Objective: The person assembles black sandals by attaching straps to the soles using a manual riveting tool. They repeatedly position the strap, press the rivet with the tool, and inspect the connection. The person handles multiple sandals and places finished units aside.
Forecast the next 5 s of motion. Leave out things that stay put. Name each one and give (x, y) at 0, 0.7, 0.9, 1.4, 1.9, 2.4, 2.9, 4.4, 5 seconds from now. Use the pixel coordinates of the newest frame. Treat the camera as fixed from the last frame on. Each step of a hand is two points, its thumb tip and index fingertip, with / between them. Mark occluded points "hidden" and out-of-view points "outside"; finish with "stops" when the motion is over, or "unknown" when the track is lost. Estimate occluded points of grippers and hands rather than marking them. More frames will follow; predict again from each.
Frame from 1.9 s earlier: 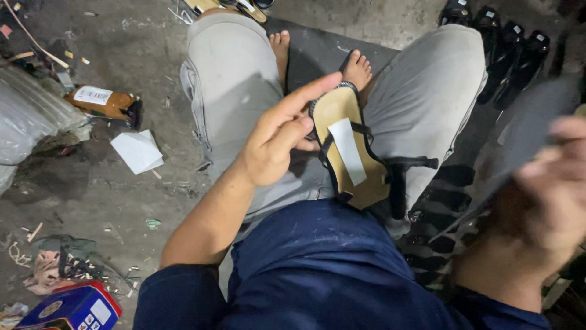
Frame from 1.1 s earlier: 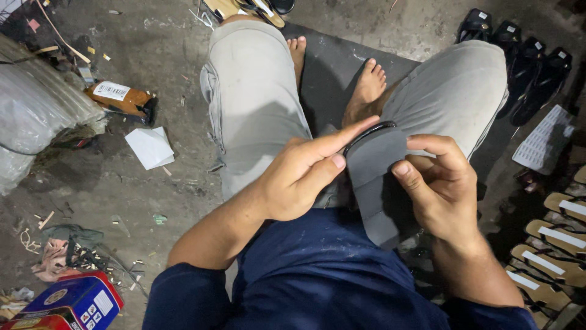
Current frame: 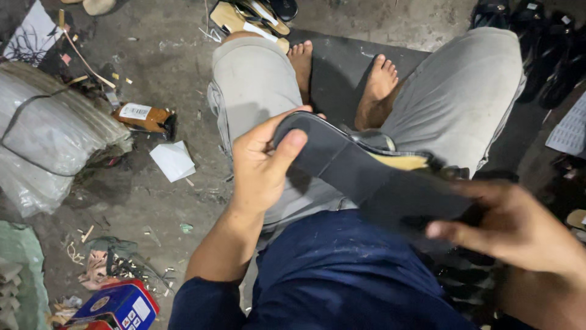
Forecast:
black strapped sandal: (380, 148) (404, 133) (406, 131) (413, 121) (390, 161) (389, 150) (350, 153) (395, 138) (469, 177)
black rubber outsole: (366, 174) (415, 169) (412, 171) (406, 172) (383, 190) (384, 177) (354, 132) (400, 124) (473, 170)
left hand: (306, 138)/(309, 114) (383, 201)/(377, 161) (384, 199)/(378, 161) (392, 159)/(369, 120) (389, 182)/(388, 142) (363, 160)/(365, 136) (263, 109)/(255, 94) (434, 152)/(431, 135) (469, 195)/(480, 171)
right hand: (443, 230)/(434, 197) (437, 147)/(469, 133) (434, 146)/(464, 129) (435, 147)/(457, 119) (431, 166)/(439, 166) (425, 161)/(429, 145) (440, 197)/(452, 168) (454, 166)/(452, 150) (568, 222)/(539, 191)

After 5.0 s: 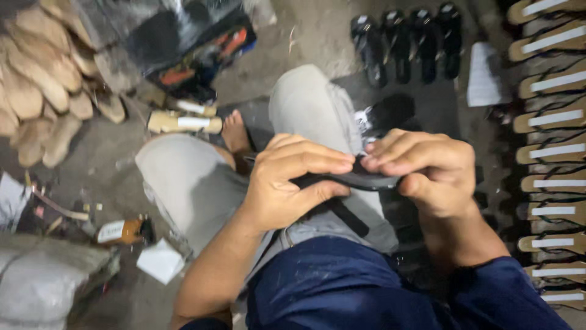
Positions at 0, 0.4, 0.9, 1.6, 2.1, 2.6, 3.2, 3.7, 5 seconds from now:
black strapped sandal: (334, 182) (364, 202) (297, 220) (294, 199) (287, 214) (265, 202) (284, 149) (242, 169) (255, 198)
black rubber outsole: (334, 176) (360, 176) (299, 189) (293, 169) (289, 183) (261, 189) hidden hidden hidden
left hand: (342, 195)/(338, 174) (356, 215)/(345, 193) (297, 248)/(271, 227) (300, 221)/(276, 199) (293, 238)/(277, 212) (245, 216)/(233, 201) (255, 206)/(237, 186) (243, 192)/(239, 180) (224, 177)/(223, 159)
right hand: (408, 189)/(389, 171) (396, 243)/(386, 203) (317, 249)/(301, 218) (303, 213)/(296, 193) (296, 223)/(299, 208) (296, 195)/(285, 177) (300, 214)/(308, 146) (281, 189)/(282, 179) (288, 206)/(298, 190)

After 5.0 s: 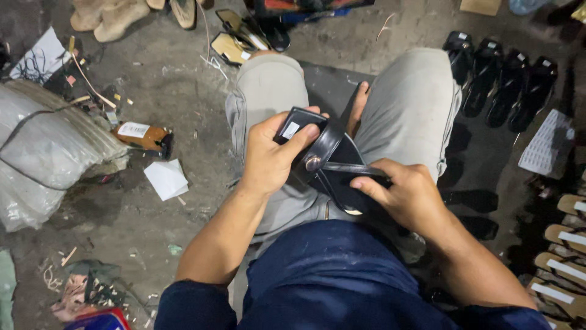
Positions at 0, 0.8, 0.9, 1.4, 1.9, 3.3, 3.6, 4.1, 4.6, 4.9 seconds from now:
black strapped sandal: (328, 160) (333, 171) (332, 169) (344, 164) (344, 166) (343, 169) (342, 172) (346, 177) stops
black rubber outsole: hidden (338, 171) (340, 170) (353, 165) (353, 166) (354, 170) (355, 171) (357, 177) (360, 181) (363, 179)
black-handled hammer tool: hidden (390, 183) (398, 186) (406, 229) (397, 218) (404, 192) (408, 193) (418, 196) (429, 196) (433, 188)
left hand: (315, 127)/(318, 110) (341, 170)/(325, 97) (342, 168)/(327, 107) (335, 223)/(343, 123) (344, 225)/(346, 134) (330, 217)/(344, 120) (343, 193)/(345, 112) (351, 201)/(352, 130) (355, 200)/(357, 141) (355, 201)/(359, 152)
right hand: (355, 182)/(367, 171) (387, 211)/(374, 179) (402, 213)/(396, 172) (384, 245)/(377, 231) (369, 238)/(363, 226) (366, 195)/(367, 187) (375, 201)/(373, 190) (379, 208)/(375, 199) (383, 206)/(381, 194) (392, 206)/(387, 194)

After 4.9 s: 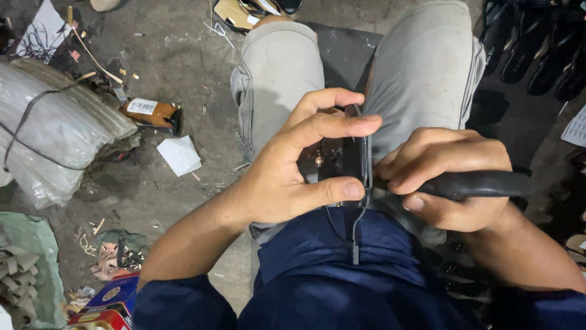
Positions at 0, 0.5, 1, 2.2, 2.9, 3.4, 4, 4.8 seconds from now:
black strapped sandal: (353, 170) (365, 173) (376, 152) (374, 163) (367, 171) (358, 172) (361, 175) (350, 144)
black rubber outsole: (368, 170) (376, 174) hidden hidden hidden hidden hidden (356, 144)
black-handled hammer tool: (456, 185) (497, 156) (481, 190) (465, 201) (441, 212) (434, 219) (439, 211) (409, 230)
left hand: (359, 195)/(364, 136) (368, 161)/(375, 98) (389, 169)/(396, 148) (382, 203)/(408, 123) (372, 214)/(396, 179) (369, 217)/(391, 192) (369, 223)/(388, 154) (355, 165)/(322, 96)
right hand: (405, 199)/(399, 186) (423, 167)/(417, 154) (426, 183)/(428, 172) (420, 207)/(415, 194) (399, 214)/(400, 207) (396, 220)/(396, 212) (396, 222)/(394, 211) (370, 217)/(391, 195)

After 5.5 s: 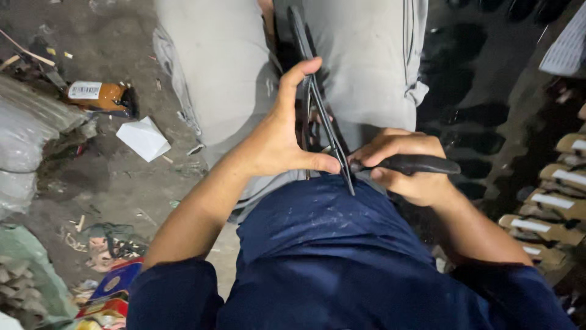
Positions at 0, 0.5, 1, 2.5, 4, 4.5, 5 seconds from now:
black strapped sandal: (316, 105) (331, 110) (331, 115) (359, 115) (362, 131) (372, 140) (369, 141)
black rubber outsole: (322, 105) (336, 110) (336, 115) (364, 117) (367, 132) (377, 141) (374, 143)
black-handled hammer tool: (407, 165) (413, 169) (413, 176) (441, 175) (440, 159) (457, 155) (463, 155)
left hand: (336, 172)/(312, 62) (347, 178)/(320, 63) (339, 180)/(333, 86) (358, 183)/(368, 93) (352, 158)/(359, 70) (354, 159)/(368, 82) (353, 164)/(366, 89)
right hand: (374, 173)/(369, 165) (371, 175)/(372, 167) (372, 183)/(373, 176) (395, 194)/(389, 185) (383, 170)/(383, 158) (389, 171)/(393, 160) (392, 170)/(393, 159)

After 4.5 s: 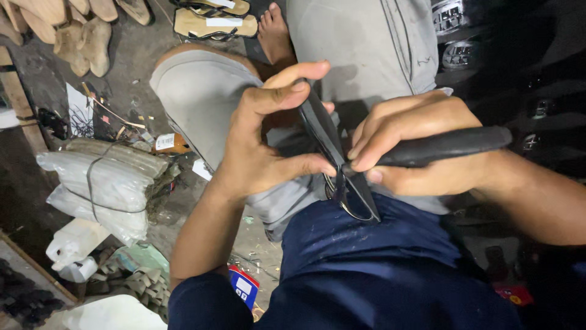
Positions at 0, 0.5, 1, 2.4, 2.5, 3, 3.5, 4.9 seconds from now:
black strapped sandal: (334, 151) (334, 153) (271, 154) (357, 86) (356, 86) (367, 158) (373, 162) outside
black rubber outsole: (340, 151) (339, 153) hidden hidden hidden (365, 140) (368, 142) hidden
black-handled hammer tool: (428, 148) (431, 149) (378, 182) (388, 173) (388, 173) (388, 173) (388, 173) hidden
left hand: (329, 172)/(301, 101) (330, 176)/(307, 106) (224, 108)/(236, 70) (319, 101)/(311, 83) (313, 101)/(307, 84) (305, 171)/(312, 148) (302, 185)/(311, 161) (150, 84)/(129, 67)
right hand: (370, 176)/(365, 166) (371, 175)/(362, 166) (401, 183)/(365, 145) (426, 49)/(425, 57) (425, 49)/(425, 54) (443, 139)/(458, 107) (449, 137)/(470, 109) outside

